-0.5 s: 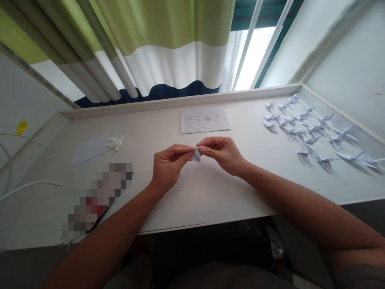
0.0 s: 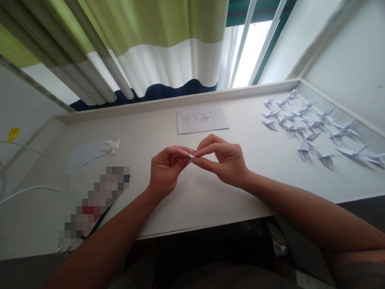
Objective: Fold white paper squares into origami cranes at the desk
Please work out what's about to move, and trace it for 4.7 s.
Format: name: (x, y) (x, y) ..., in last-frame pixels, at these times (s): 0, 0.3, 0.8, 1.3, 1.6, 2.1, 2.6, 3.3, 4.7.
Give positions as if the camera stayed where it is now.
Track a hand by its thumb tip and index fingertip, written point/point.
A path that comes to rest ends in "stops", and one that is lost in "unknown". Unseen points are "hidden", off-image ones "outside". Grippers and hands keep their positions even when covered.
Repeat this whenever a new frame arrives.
left hand: (193, 160)/(187, 157) (193, 162)/(187, 160) (195, 161)/(191, 160) (192, 156)/(192, 152) (192, 156)/(193, 153) (193, 156)/(188, 149) (194, 154)/(185, 147) (188, 148)/(187, 147) (196, 160)/(194, 156)
right hand: (193, 162)/(194, 160) (193, 165)/(193, 164) (195, 164)/(196, 163) (195, 155)/(193, 151) (192, 154)/(192, 152) (190, 155)/(192, 154) (192, 157)/(192, 155) (195, 150)/(195, 155) (192, 154)/(196, 158)

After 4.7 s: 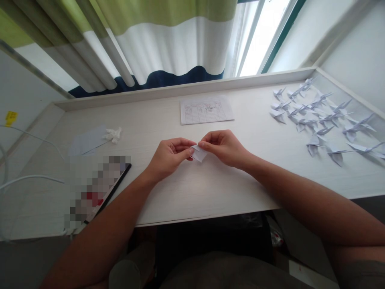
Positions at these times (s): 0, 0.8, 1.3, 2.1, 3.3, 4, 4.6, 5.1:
partly folded white origami paper: (199, 153) (197, 152) (196, 152) (196, 151) (190, 150) (189, 145) (192, 142) (194, 141)
left hand: (200, 151)/(197, 147) (198, 149)/(193, 147) (199, 145)/(195, 143) (197, 146)/(192, 148) (193, 139)/(190, 145) (184, 135)/(190, 139) (189, 134)/(195, 138) (195, 144)/(195, 135)
right hand: (196, 144)/(199, 149) (196, 148)/(191, 152) (195, 148)/(194, 149) (197, 145)/(195, 150) (192, 157)/(190, 153) (198, 152)/(191, 154) (199, 150)/(193, 153) (199, 147)/(196, 152)

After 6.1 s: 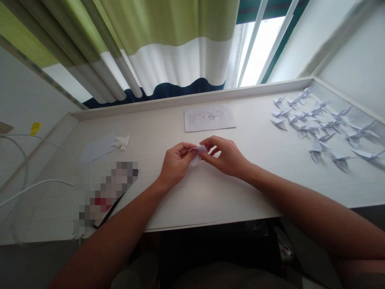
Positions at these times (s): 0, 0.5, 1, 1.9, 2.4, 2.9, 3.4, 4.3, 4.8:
partly folded white origami paper: (199, 153) (200, 153) (199, 154) (201, 159) (203, 152) (203, 152) (207, 156) stops
left hand: (201, 150)/(198, 150) (198, 153)/(201, 152) (193, 154)/(200, 151) (203, 157)/(202, 158) (203, 163)/(207, 155) stops
right hand: (200, 153)/(201, 151) (203, 155)/(203, 157) (203, 153)/(201, 156) (203, 156)/(203, 158) (208, 150)/(210, 151) (207, 155)/(209, 149) (216, 156)/(206, 159) (215, 157)/(214, 158) (214, 157)/(212, 158)

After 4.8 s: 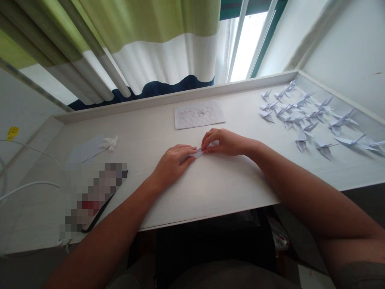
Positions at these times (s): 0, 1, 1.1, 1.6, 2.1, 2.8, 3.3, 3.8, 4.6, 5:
partly folded white origami paper: (199, 153) (194, 146) (194, 145) (196, 150) (190, 145) (190, 144) (191, 145) (192, 147) (193, 152) (193, 151)
left hand: (195, 158)/(199, 153) (192, 151)/(194, 151) (194, 152)/(196, 154) (196, 149)/(195, 147) (190, 142)/(188, 147) (196, 146)/(188, 147) (199, 150)/(197, 151) stops
right hand: (204, 152)/(203, 153) (194, 144)/(193, 146) (192, 146)/(192, 148) (196, 150)/(194, 150) (190, 150)/(192, 148) (188, 145)/(193, 149) (187, 150)/(191, 154) (185, 146)/(192, 149) (188, 141)/(196, 149) (196, 128)/(196, 138)

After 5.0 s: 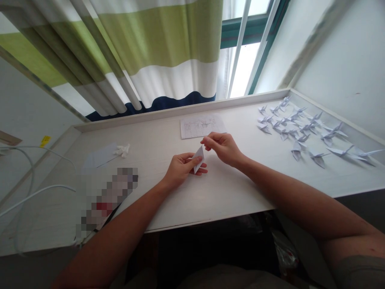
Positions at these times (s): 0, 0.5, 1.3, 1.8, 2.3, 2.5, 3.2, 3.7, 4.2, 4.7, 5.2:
partly folded white origami paper: (199, 158) (200, 160) (199, 155) (202, 161) (200, 154) (198, 154) (193, 149) (192, 149) (193, 151) (194, 152) (195, 154)
left hand: (205, 157)/(203, 159) (207, 159)/(205, 162) (206, 158)/(206, 158) (209, 163)/(206, 167) (205, 158)/(203, 163) (203, 157)/(202, 160) (196, 153)/(191, 156) (195, 151)/(193, 155) (197, 153)/(193, 156) (196, 155)/(195, 155) (196, 155)/(191, 149)
right hand: (202, 138)/(202, 147) (200, 142)/(202, 151) (193, 154)/(197, 163) (205, 135)/(197, 147) (195, 155)/(201, 159) (199, 152)/(198, 153) (201, 147)/(200, 145) (197, 153)/(191, 149) (195, 154)/(199, 156) (197, 154)/(200, 154) (196, 154)/(193, 149)

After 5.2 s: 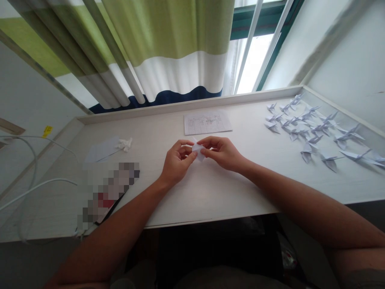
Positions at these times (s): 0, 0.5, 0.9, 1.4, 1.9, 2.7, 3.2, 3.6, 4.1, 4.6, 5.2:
left hand: (200, 152)/(194, 146) (200, 154)/(197, 152) (198, 154)/(198, 153) (202, 154)/(193, 152) (202, 151)/(199, 151) (203, 151)/(200, 155) (204, 152)/(201, 158) (202, 150)/(199, 156) (201, 150)/(199, 154) (203, 157)/(202, 153) (204, 159)/(204, 154)
right hand: (199, 151)/(197, 146) (198, 154)/(202, 153) (201, 152)/(200, 153) (197, 157)/(205, 149) (199, 151)/(207, 146) (197, 153)/(204, 143) (198, 153)/(203, 143) (199, 151)/(204, 142) (199, 153)/(201, 145) (200, 151)/(201, 152) (203, 149)/(203, 152)

